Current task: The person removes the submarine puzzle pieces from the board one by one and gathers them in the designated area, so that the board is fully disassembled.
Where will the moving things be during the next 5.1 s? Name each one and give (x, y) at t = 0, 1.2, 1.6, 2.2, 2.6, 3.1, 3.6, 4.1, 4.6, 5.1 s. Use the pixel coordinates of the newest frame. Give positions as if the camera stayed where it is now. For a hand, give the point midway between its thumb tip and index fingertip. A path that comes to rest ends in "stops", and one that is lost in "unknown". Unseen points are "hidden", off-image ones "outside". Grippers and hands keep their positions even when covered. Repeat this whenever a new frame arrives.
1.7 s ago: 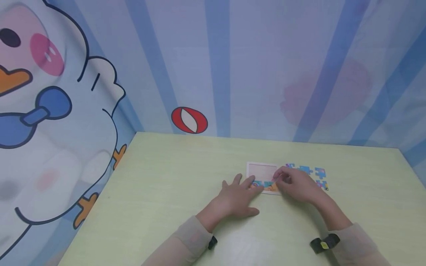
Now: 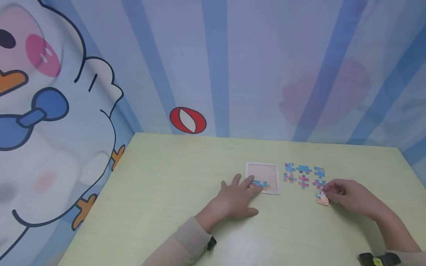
teal edge puzzle piece: (263, 185) (263, 185) (263, 185) (263, 186) (262, 185) (263, 185) (279, 183) (301, 190) (303, 195) (303, 195)
right hand: (314, 188) (279, 179) (265, 180) (261, 183) (261, 183) (263, 180) (278, 177) (297, 184) (300, 188) (295, 183)

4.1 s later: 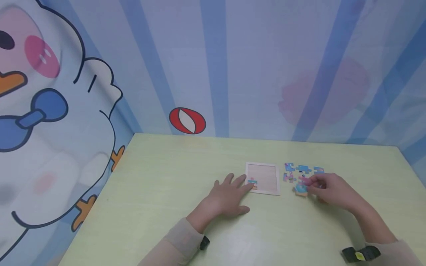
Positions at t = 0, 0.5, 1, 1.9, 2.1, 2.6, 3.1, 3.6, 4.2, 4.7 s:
blue and orange corner puzzle piece: (252, 183) (252, 183) (252, 183) (252, 183) (252, 184) (252, 183) (253, 183) (269, 182) (286, 191) hidden
right hand: (296, 184) (299, 187) (295, 183) (252, 177) (250, 178) (251, 177) (252, 174) (267, 171) (281, 179) unknown

